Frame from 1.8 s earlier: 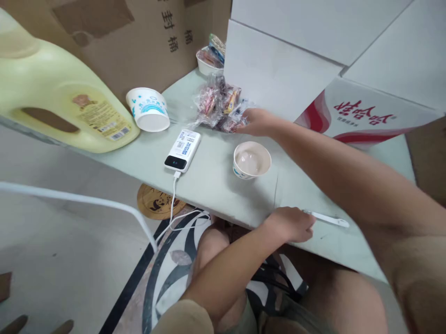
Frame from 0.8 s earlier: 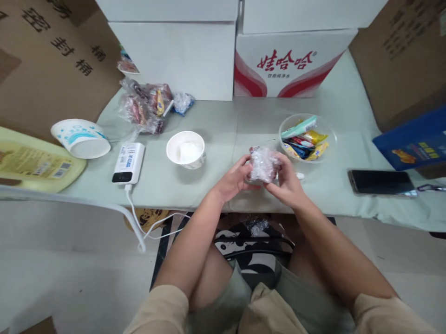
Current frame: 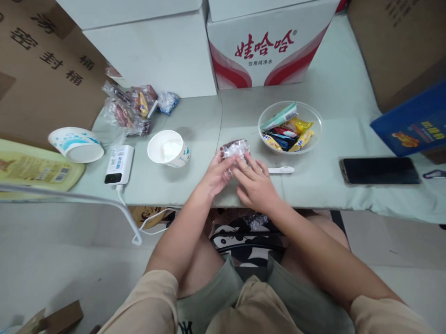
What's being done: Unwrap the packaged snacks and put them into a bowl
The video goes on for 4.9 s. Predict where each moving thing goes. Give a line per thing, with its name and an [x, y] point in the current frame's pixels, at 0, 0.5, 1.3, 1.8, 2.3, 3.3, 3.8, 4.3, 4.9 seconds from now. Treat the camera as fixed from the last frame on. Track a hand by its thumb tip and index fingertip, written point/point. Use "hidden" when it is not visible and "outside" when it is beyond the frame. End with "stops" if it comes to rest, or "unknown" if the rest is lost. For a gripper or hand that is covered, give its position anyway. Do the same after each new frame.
brown snack packets: [234, 151] [216, 152] [209, 152] [232, 167] [234, 166] [234, 165] [241, 164] [228, 173] [239, 167]
clear plastic wrap: [236, 150] [218, 151] [211, 151] [234, 168] [234, 166] [228, 173] [220, 179] [180, 188] [162, 171]
white utility knife: [280, 170] [260, 170] [259, 164] [259, 164] [256, 173] stops
left hand: [236, 156]/[236, 148] [222, 159]/[214, 145] [215, 157]/[201, 142] [230, 164]/[223, 157] [226, 150]/[222, 147] [226, 163]/[223, 166] [195, 156]/[200, 161] [126, 159]/[141, 159] [108, 150]/[112, 149]
right hand: [238, 185]/[226, 169] [268, 174]/[264, 170] [259, 172]/[257, 172] [255, 175]/[250, 159] [244, 182]/[239, 168] [244, 186]/[237, 180] [253, 155]/[233, 156] [237, 167]/[221, 168] [240, 181]/[241, 157]

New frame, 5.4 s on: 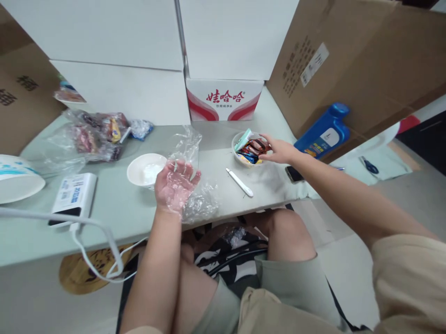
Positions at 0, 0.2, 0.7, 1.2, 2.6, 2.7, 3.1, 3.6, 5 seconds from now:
clear plastic wrap: [190, 176] [189, 175] [193, 178] [215, 175] [228, 192] [230, 192] [220, 195] [219, 189] [221, 181]
left hand: [168, 163]/[179, 168] [170, 163]/[180, 168] [175, 164]/[191, 160] [183, 170]/[177, 171] [206, 195]/[190, 198] [206, 197]/[187, 196] [194, 176]/[184, 176] [191, 175]/[183, 168] [221, 181]/[219, 176]
right hand: [259, 158]/[257, 135] [262, 155]/[255, 140] [233, 188]/[229, 180] [249, 168]/[250, 164] [255, 178]/[252, 178] [255, 180]/[256, 183] [244, 187]/[245, 168] [250, 180]/[248, 167] [229, 178]/[233, 179]

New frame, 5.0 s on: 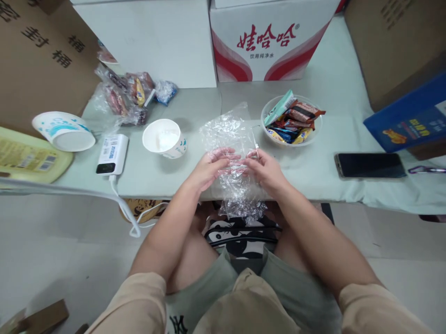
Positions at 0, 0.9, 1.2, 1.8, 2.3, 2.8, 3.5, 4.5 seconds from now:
clear plastic wrap: [233, 160] [231, 163] [235, 156] [244, 164] [239, 168] [235, 170] [238, 175] [238, 162]
left hand: [232, 160]/[234, 152] [227, 170]/[228, 165] [233, 166]/[234, 161] [237, 163]/[233, 157] [229, 162]/[227, 150] [225, 154]/[225, 152] [232, 161]/[229, 160] [226, 166]/[230, 157]
right hand: [243, 158]/[249, 159] [250, 173]/[239, 158] [247, 169]/[245, 152] [260, 159]/[255, 157] [257, 173]/[249, 168] [247, 196]/[235, 179] [250, 164]/[257, 150] [252, 169]/[247, 158]

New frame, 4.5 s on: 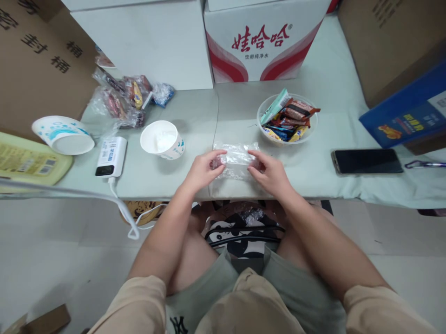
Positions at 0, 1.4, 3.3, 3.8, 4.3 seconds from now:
red snack packets: [114, 104] [114, 104] hidden [69, 111] [201, 151]
clear plastic wrap: [109, 106] [109, 106] [109, 106] [38, 120] [237, 161]
left hand: [223, 166]/[228, 156] [247, 169]/[244, 157] [231, 179]/[239, 169] [220, 177]/[227, 181] [225, 175]/[228, 142]
right hand: [249, 168]/[244, 157] [244, 168]/[242, 165] [74, 103]/[106, 115] [80, 100]/[70, 100] unknown

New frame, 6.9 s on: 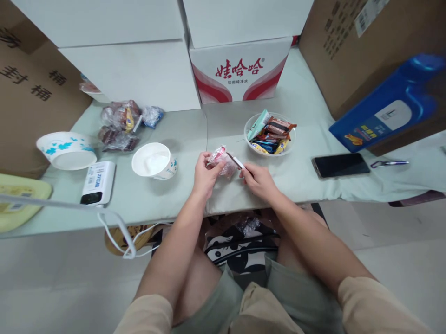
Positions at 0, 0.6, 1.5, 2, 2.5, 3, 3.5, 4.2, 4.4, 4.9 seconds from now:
white utility knife: [236, 162] [245, 162] [251, 165] stops
red snack packets: [222, 161] [223, 165] [231, 173] [230, 171] [228, 177] [229, 178] [246, 174] [267, 138] [267, 140] [271, 141]
clear plastic wrap: [223, 165] [223, 167] [221, 167] [218, 167] [232, 185] [230, 185] [236, 176] [220, 171] [219, 173] [216, 176]
left hand: [227, 163]/[213, 158] [222, 164]/[209, 154] [201, 166]/[193, 152] [218, 176]/[216, 181] [229, 177]/[221, 168] [220, 170]/[217, 174] [221, 170]/[220, 173] [194, 160]/[192, 162] [193, 161]/[190, 163] [185, 160]/[190, 166]
right hand: [241, 171]/[237, 178] [252, 173]/[244, 160] [252, 188]/[248, 174] [241, 193]/[238, 184] [250, 174]/[254, 173] [241, 191]/[231, 187] [240, 185]/[239, 171] [278, 144]/[269, 126] [271, 146]/[266, 133] [265, 155]/[264, 144]

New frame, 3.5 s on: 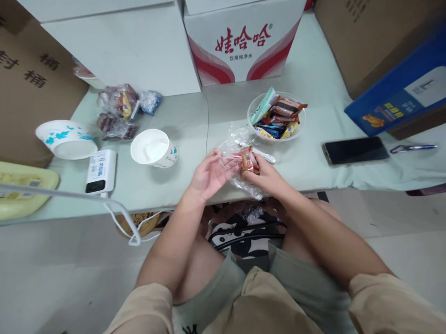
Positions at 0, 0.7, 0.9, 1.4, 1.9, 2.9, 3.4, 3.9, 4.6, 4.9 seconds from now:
red snack packets: [249, 161] [272, 120] [272, 123] [276, 124] stops
clear plastic wrap: [237, 162] [220, 158] [220, 160] [215, 163] [225, 161] [240, 167] [236, 173] [239, 172] [223, 195] [232, 178]
left hand: [221, 156]/[220, 159] [192, 146]/[190, 148] [191, 147]/[189, 150] [182, 145]/[189, 152] [196, 149]/[193, 155] [205, 172]/[200, 158] [197, 168]/[190, 170] [206, 158]/[201, 160] [225, 158]/[224, 169] [206, 151]/[215, 161]
right hand: [242, 173]/[241, 158] [284, 126]/[274, 106] [277, 129]/[271, 115] [270, 139]/[268, 126] [255, 150]/[259, 143] [276, 154]/[273, 150] [280, 159]/[278, 160] [275, 154]/[275, 151] [230, 190]/[232, 182] [238, 167]/[249, 167]

